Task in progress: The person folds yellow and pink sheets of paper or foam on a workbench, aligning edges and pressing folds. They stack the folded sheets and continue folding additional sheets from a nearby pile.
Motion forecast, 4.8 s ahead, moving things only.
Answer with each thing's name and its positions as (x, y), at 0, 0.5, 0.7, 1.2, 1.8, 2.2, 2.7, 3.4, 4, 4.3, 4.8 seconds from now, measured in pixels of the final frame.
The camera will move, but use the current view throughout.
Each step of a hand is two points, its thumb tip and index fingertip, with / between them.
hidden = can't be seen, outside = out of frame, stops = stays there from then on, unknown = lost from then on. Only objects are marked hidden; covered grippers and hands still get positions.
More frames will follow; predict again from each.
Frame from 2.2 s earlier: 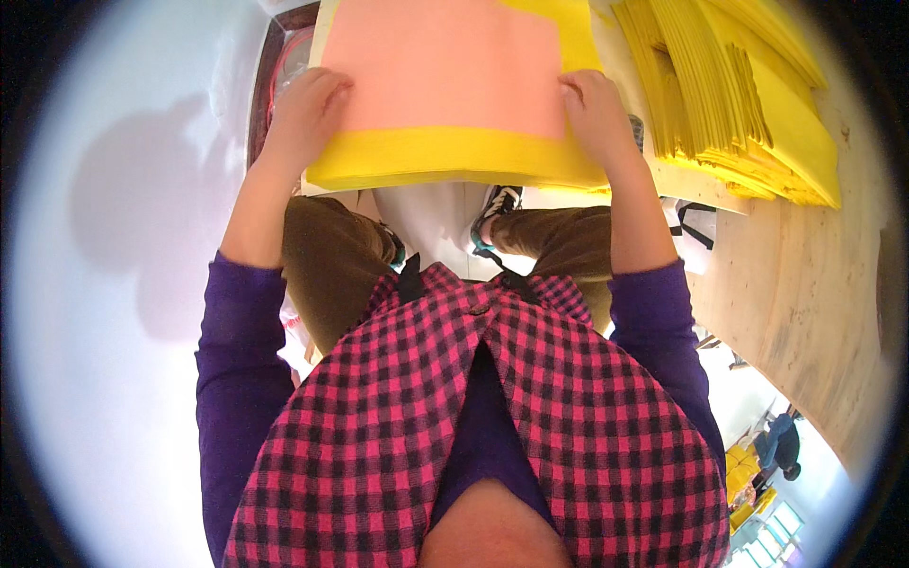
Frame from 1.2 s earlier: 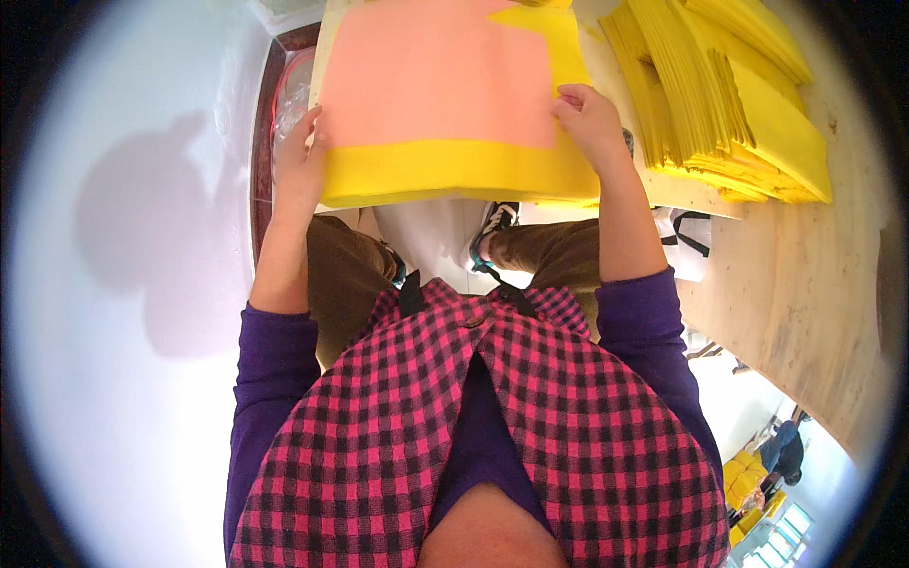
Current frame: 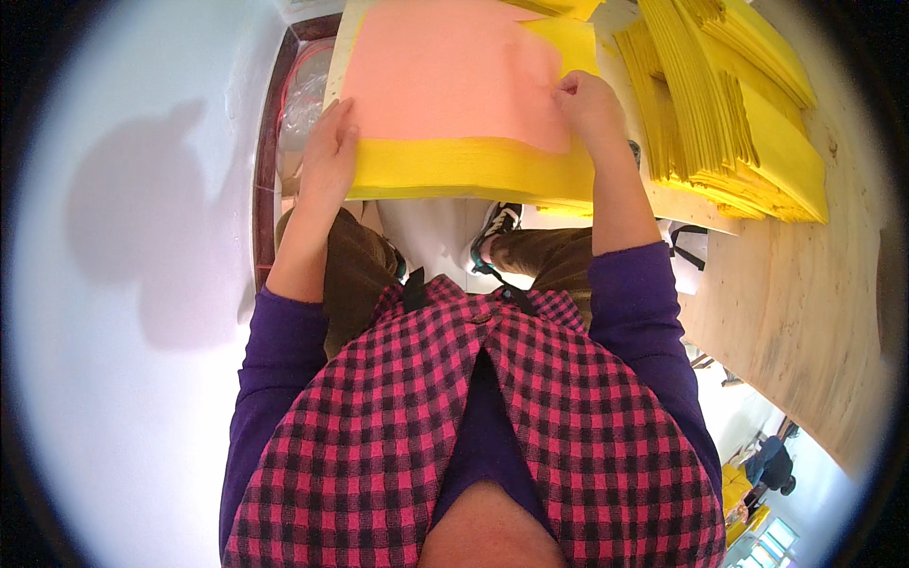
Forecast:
left hand: (350, 126)/(347, 102) (348, 127)/(347, 103) (349, 127)/(350, 103) (349, 130)/(351, 107) (342, 119)/(338, 99) (342, 118)/(340, 96) (326, 116)/(329, 97) (331, 119)/(337, 103) (344, 122)/(349, 117) (352, 104)/(355, 99) (355, 117)/(360, 109)
right hand: (558, 92)/(561, 92) (563, 83)/(568, 80) (562, 84)/(566, 79) (562, 89)/(567, 85) (621, 123)/(609, 117) (605, 133)/(606, 125) (602, 134)/(606, 127) (591, 139)/(604, 129) (597, 139)/(591, 131) (573, 126)/(572, 122) (571, 133)/(570, 127)

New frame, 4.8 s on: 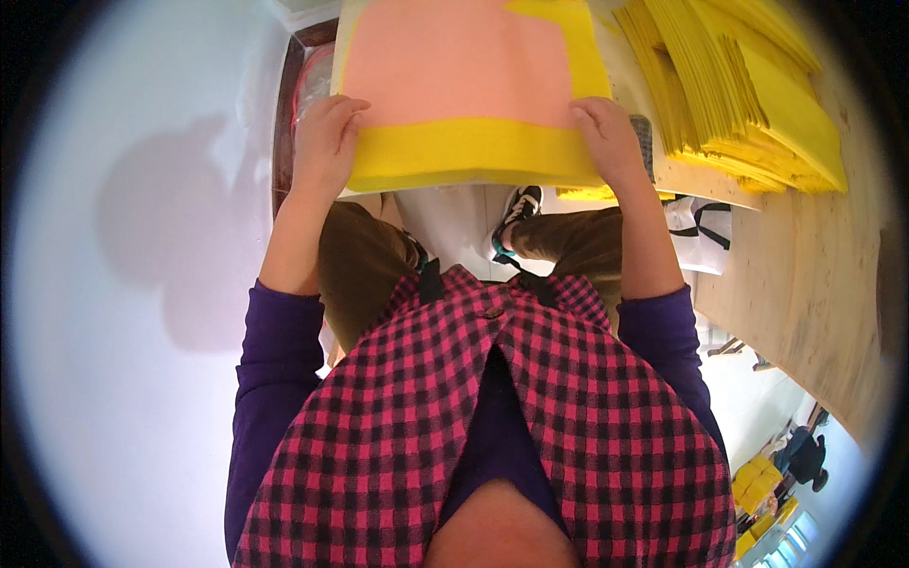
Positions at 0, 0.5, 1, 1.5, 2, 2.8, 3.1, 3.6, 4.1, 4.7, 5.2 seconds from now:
stack of flat yellow sheets: (474, 145) (474, 145) (474, 145) (474, 145) (474, 145) (474, 145) (474, 145) (474, 145) (474, 145) (474, 145) (516, 143)
left hand: (357, 112)/(361, 104) (363, 102)/(365, 98) (358, 116)/(361, 112) (388, 108)/(393, 92) (488, 106)/(498, 81) (486, 113)/(494, 85) (498, 117)/(505, 89) (496, 121)/(503, 91) unknown
right hand: (575, 109)/(574, 105) (572, 102)/(571, 96) (569, 109)/(567, 103) (609, 120)/(609, 106) (610, 145)/(621, 124) (607, 152)/(624, 132) (627, 162)/(641, 148) (618, 147)/(626, 146) (633, 147)/(637, 135) (596, 155)/(603, 135) (603, 151)/(602, 131)

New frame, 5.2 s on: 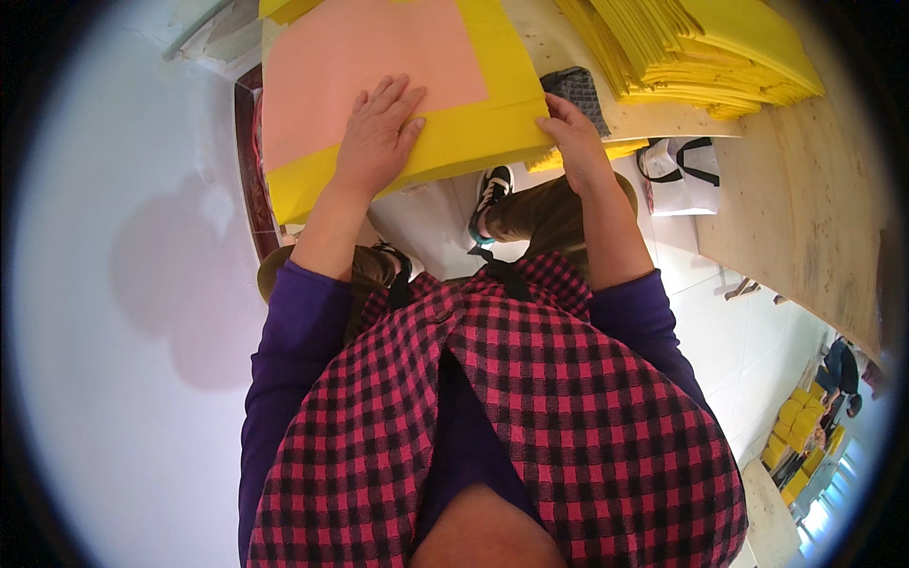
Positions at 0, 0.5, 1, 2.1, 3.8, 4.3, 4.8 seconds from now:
pink sheet: (371, 64) (371, 64) (371, 64) (371, 64) (354, 65) stops
right hand: (539, 117)/(537, 96) (527, 99)/(546, 69) (517, 101)/(534, 51) (521, 112)/(532, 69) (545, 107)/(550, 93) (539, 102)/(541, 83) (536, 91)/(541, 97)

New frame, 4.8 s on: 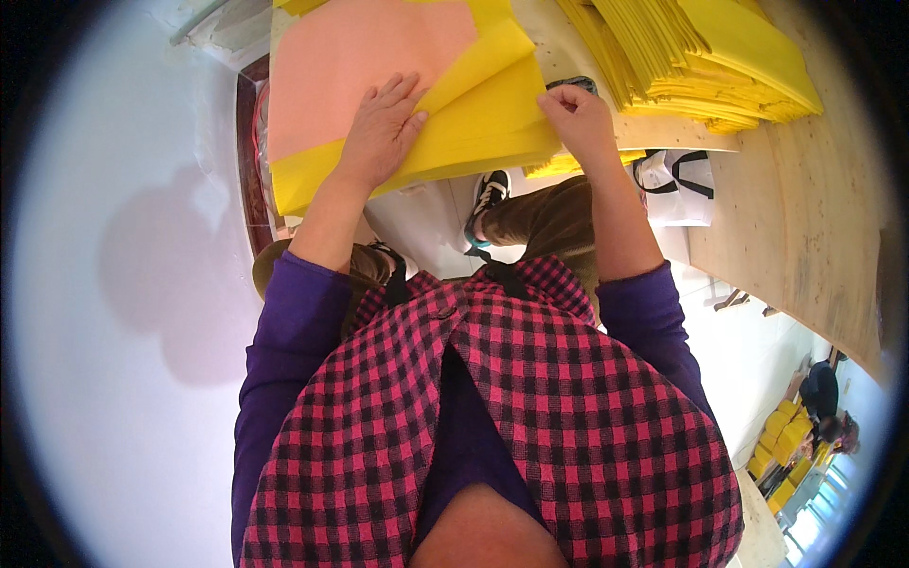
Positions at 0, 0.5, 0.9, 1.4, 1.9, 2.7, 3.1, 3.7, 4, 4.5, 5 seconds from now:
right hand: (542, 98)/(546, 105) (529, 32)/(515, 37) (578, 110)/(586, 107) (577, 119)/(581, 114) (545, 124)/(541, 109) (535, 80)/(541, 79) (517, 49)/(524, 52) (543, 85)/(543, 76) (539, 126)/(538, 111) (526, 69)/(530, 63) (546, 115)/(546, 101)

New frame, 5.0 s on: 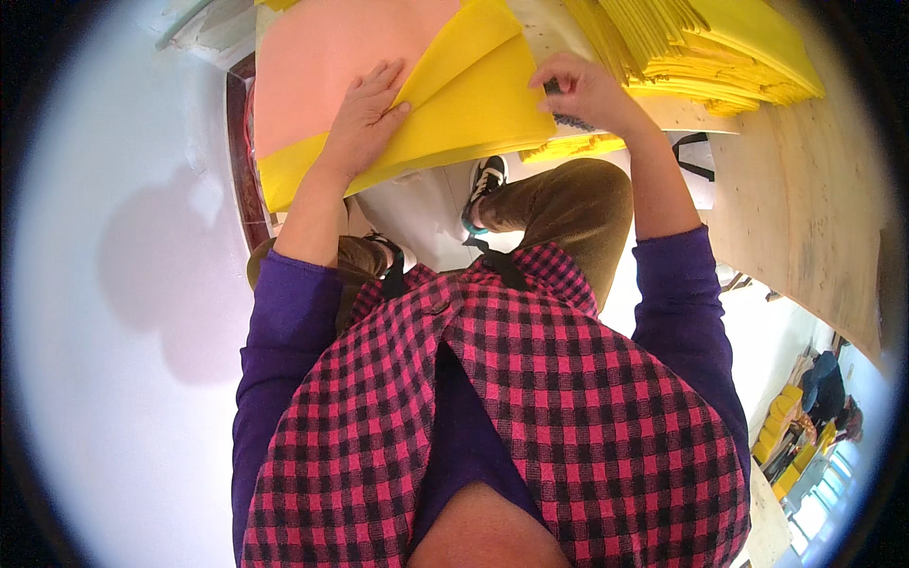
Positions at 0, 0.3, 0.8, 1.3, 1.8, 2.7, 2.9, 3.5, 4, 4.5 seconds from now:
right hand: (540, 99)/(539, 83) (533, 108)/(534, 95) (524, 59)/(528, 54) (523, 37)/(528, 45) (537, 117)/(535, 101) (549, 86)/(551, 84) (559, 93)/(574, 92) (542, 115)/(538, 97) (532, 97)/(535, 96) (514, 61)/(521, 58)

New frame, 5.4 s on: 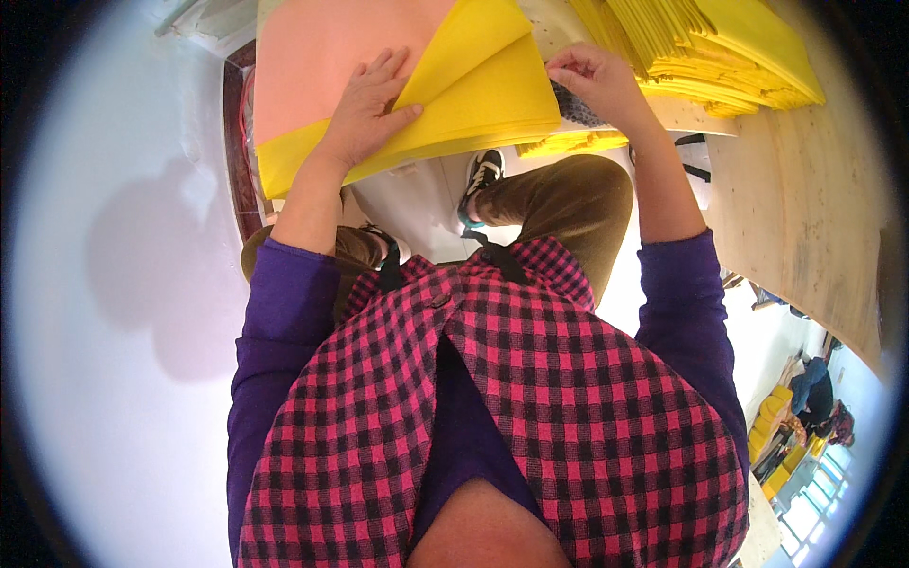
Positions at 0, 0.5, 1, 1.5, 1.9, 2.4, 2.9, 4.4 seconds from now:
right hand: (547, 70)/(552, 65) (523, 22)/(534, 3) (518, 51)/(501, 37) (546, 103)/(545, 90) (537, 95)/(540, 89) (535, 71)/(541, 69) (504, 9)/(513, 14) (571, 97)/(576, 92)

